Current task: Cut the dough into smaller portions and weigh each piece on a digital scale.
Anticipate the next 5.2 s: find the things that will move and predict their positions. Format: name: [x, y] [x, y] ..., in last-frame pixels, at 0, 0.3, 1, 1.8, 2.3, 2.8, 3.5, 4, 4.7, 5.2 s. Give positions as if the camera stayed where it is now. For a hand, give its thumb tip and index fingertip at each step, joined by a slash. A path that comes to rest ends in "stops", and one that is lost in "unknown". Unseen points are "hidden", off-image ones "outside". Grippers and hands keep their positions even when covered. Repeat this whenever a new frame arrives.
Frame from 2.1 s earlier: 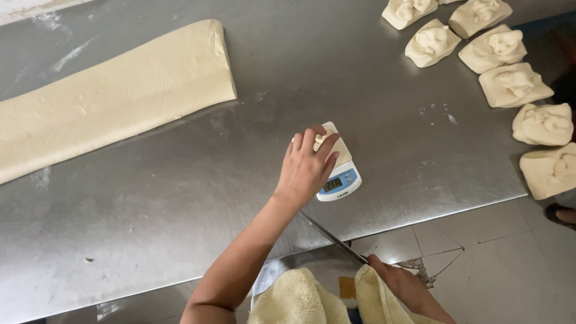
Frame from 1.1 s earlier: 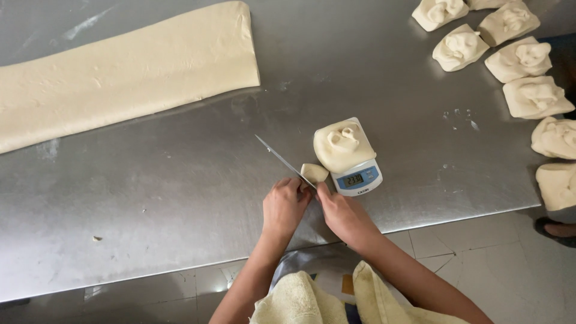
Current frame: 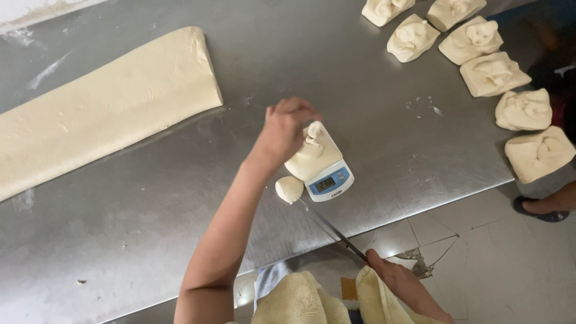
long knife with black handle: [344, 239] [342, 238] [340, 236] hidden hidden hidden [170, 58] [167, 48] [226, 206] [145, 97]
rounded dough portion with scraps on top: [314, 153] [314, 153] [309, 145] [451, 51] [430, 79] stops
left hand: [290, 131]/[321, 121] [278, 124]/[309, 118] [334, 157]/[318, 140] [477, 28]/[468, 36] [459, 85]/[455, 64] [171, 110]/[165, 101] [154, 60]/[149, 40] [160, 60]/[156, 42] [76, 110]/[65, 91] [117, 73]/[114, 52]

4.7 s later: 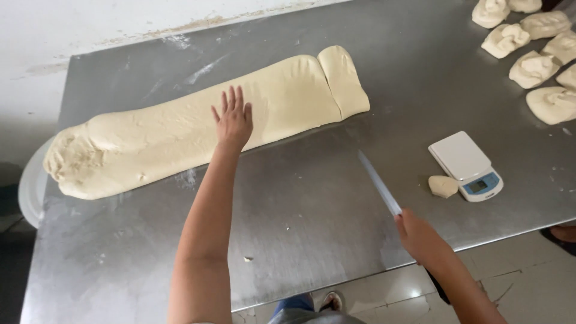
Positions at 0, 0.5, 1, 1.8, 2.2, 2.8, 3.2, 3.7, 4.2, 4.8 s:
long knife with black handle: [389, 198] [311, 96] [294, 73] [421, 200] [378, 108] [463, 83] [413, 164] [368, 195] [461, 257] [529, 237]
dough strip trimmed to a square portion: [344, 81] [344, 81] [344, 81] [344, 81] [351, 81] [408, 75] [442, 183] [442, 183] [439, 167] [504, 142]
left hand: [252, 103]/[242, 86] [282, 75]/[279, 58] [287, 75]/[284, 60] [323, 50]/[316, 35] [346, 49]/[335, 44] [335, 71]/[319, 78] [320, 251]/[303, 238] [355, 192]/[353, 202] [392, 167]/[369, 166] [486, 124]/[468, 123]
right hand: [396, 216]/[400, 227] [317, 116]/[322, 112] [301, 80]/[305, 86] [410, 201]/[407, 211] [365, 98]/[372, 112] [437, 103]/[442, 86] [434, 189]/[438, 192] [399, 220]/[393, 210] [497, 307]/[493, 278] [563, 271]/[564, 263]

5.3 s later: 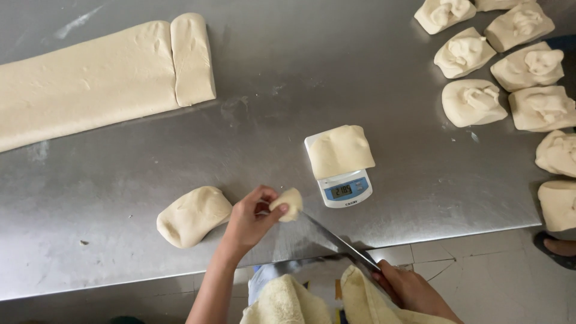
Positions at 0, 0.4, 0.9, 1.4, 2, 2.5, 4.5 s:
long knife with black handle: [351, 250] [319, 220] [298, 216] [364, 243] [358, 250] [372, 245] [318, 185]
small dough scrap: [287, 204] [273, 204] [284, 208] [301, 203] stops
left hand: [287, 208]/[281, 204] [271, 216]/[257, 198] [261, 213]/[258, 212] [328, 146]/[325, 145] [253, 177]/[260, 166] [317, 158]/[324, 143] [176, 185]/[179, 174]
right hand: [373, 278]/[383, 283] [333, 249]/[341, 251] [329, 252]/[325, 238] [378, 284]/[390, 278] [376, 276]/[386, 278] [381, 276]/[384, 278] [327, 219]/[327, 219]

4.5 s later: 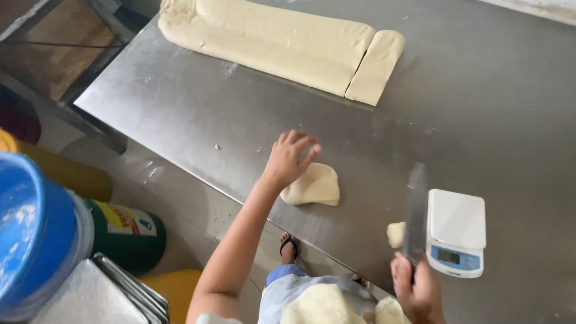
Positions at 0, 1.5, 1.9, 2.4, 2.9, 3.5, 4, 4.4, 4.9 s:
long knife with black handle: [415, 229] [503, 323] outside [451, 323] [355, 192] [339, 170] [400, 307] outside outside
thick oblong dough portion: [312, 185] [312, 185] [474, 225] [447, 212] [330, 186] [326, 185] [340, 195] [484, 222] [466, 211]
left hand: [321, 151]/[321, 144] [492, 199]/[465, 179] [500, 222]/[482, 197] [466, 196]/[464, 181] [330, 166]/[325, 161] [327, 165]/[323, 163] [357, 181]/[354, 178] [512, 203]/[499, 198] [432, 169]/[429, 148]
right hand: [407, 263]/[402, 263] outside outside outside [360, 223]/[365, 229] [352, 197]/[354, 192] outside outside outside

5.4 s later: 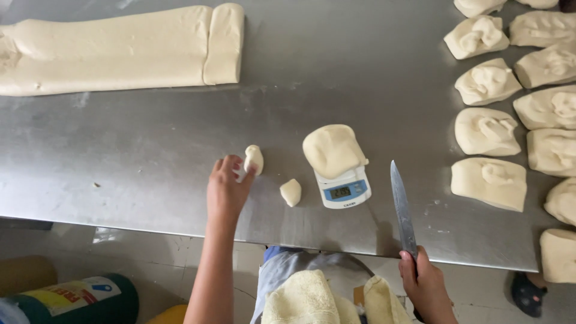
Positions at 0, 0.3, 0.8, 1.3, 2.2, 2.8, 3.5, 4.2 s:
long knife with black handle: [406, 229] [357, 220] [323, 203] [292, 189] [330, 249] [325, 257] [358, 245] [398, 122]
small dough scrap: [291, 192] [291, 192] [289, 182] [287, 184] [303, 196] [303, 196] [303, 196] [360, 135]
left hand: [255, 170]/[243, 163] [261, 176]/[248, 166] [281, 191]/[281, 181] [283, 193]/[278, 186] [322, 145]/[334, 144] [340, 149]/[342, 139] [292, 203]/[308, 187] [313, 165]/[320, 146]
right hand: [403, 258]/[405, 263] [358, 251]/[362, 257] [325, 234]/[330, 244] [303, 222]/[310, 224] [338, 302]/[349, 282] [339, 307]/[347, 287] [361, 279]/[364, 283] [373, 145]/[382, 143]

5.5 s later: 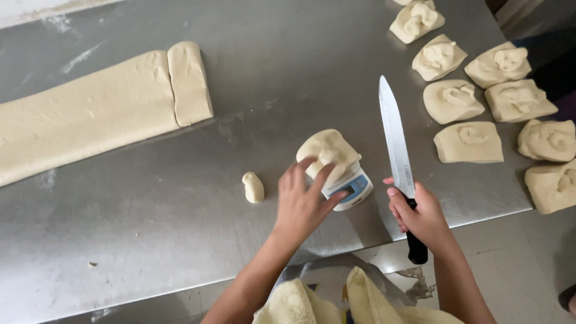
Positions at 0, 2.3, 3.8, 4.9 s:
long knife with black handle: [402, 171] [344, 218] [208, 107] [172, 191]
rectangular dough strip: [190, 84] [190, 84] [184, 86] [156, 190]
left hand: [340, 193]/[330, 167] outside/[302, 276] [199, 53]/[194, 48] [137, 192]/[134, 195]
right hand: [390, 189]/[391, 203] [357, 237]/[353, 237] [188, 102]/[199, 106] [189, 208]/[195, 201]

